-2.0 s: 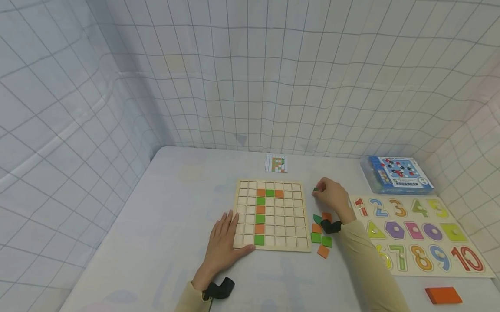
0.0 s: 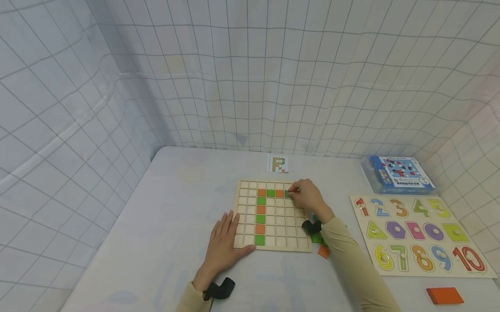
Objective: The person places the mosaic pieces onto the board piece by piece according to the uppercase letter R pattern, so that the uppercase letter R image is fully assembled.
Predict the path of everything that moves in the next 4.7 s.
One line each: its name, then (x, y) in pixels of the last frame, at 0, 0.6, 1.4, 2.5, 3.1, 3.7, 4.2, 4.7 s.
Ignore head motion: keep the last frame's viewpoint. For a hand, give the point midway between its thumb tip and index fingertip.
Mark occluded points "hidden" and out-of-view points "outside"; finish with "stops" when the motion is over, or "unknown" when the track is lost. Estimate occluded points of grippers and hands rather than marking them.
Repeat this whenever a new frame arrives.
right hand: (281, 194) (282, 195) (290, 192) (308, 217) (315, 233) (316, 238) (317, 240) (318, 242)

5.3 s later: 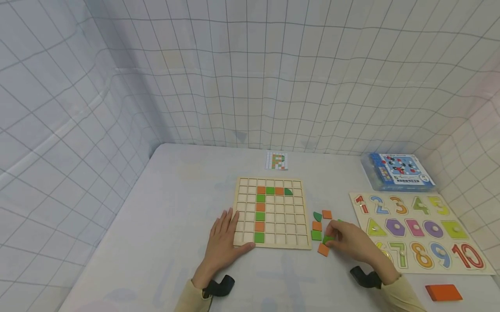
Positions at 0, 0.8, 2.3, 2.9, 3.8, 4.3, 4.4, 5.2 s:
light green square tile: (328, 238) (309, 210) (288, 200) stops
right hand: (318, 241) (301, 211) (281, 199) (281, 199) (282, 199) (295, 196) (297, 198) (307, 213)

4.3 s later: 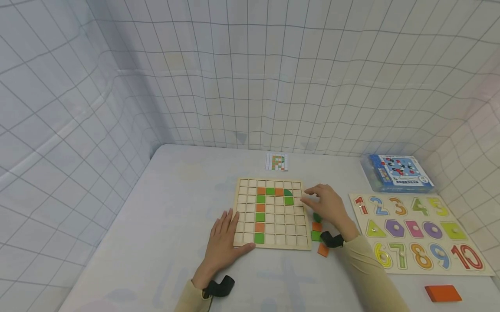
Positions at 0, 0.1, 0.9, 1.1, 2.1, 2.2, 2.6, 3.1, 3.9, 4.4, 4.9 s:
dark green quarter-circle tile: (317, 218) (317, 218) (317, 218) (317, 217) (317, 215) (317, 215) (313, 209) (300, 206) (290, 211) stops
right hand: (295, 197) (297, 198) (307, 213) (309, 216) (308, 217) (307, 217) (306, 209) (292, 207) (279, 208) stops

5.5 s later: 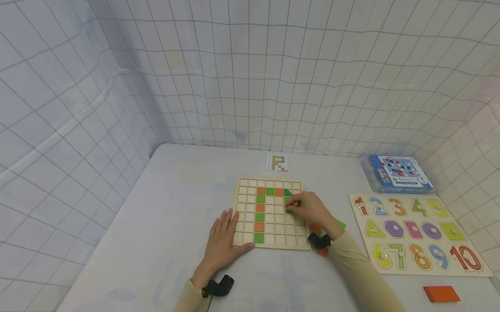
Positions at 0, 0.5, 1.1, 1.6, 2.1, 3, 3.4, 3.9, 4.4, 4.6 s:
right hand: (278, 208) (282, 210) (281, 210) (281, 210) (291, 204) (303, 221) (305, 226) stops

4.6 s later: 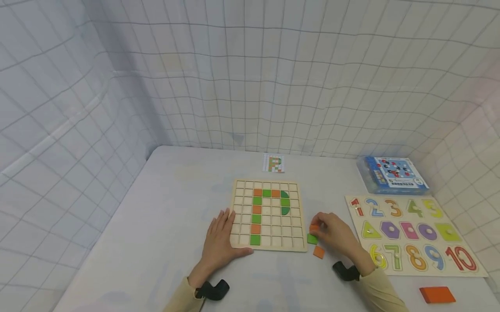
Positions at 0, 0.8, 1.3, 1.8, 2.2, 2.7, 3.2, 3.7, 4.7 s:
orange square tile: (314, 228) (311, 222) (289, 209) (278, 210) stops
right hand: (303, 231) (299, 223) (279, 211) (269, 209) (268, 210) (268, 211) (269, 211) (270, 210) (316, 204)

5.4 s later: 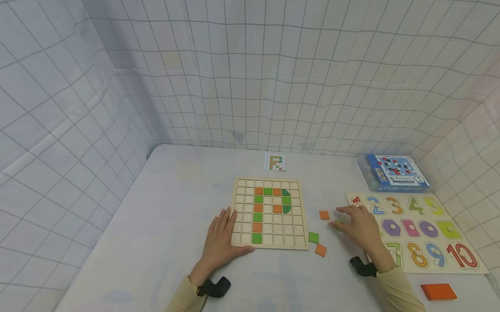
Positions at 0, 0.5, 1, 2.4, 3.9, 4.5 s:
light green square tile: (338, 224) (339, 224) (338, 225) (304, 210) (267, 208) (267, 209)
right hand: (325, 217) (328, 224) (328, 226) (297, 211) (260, 207) (260, 207)

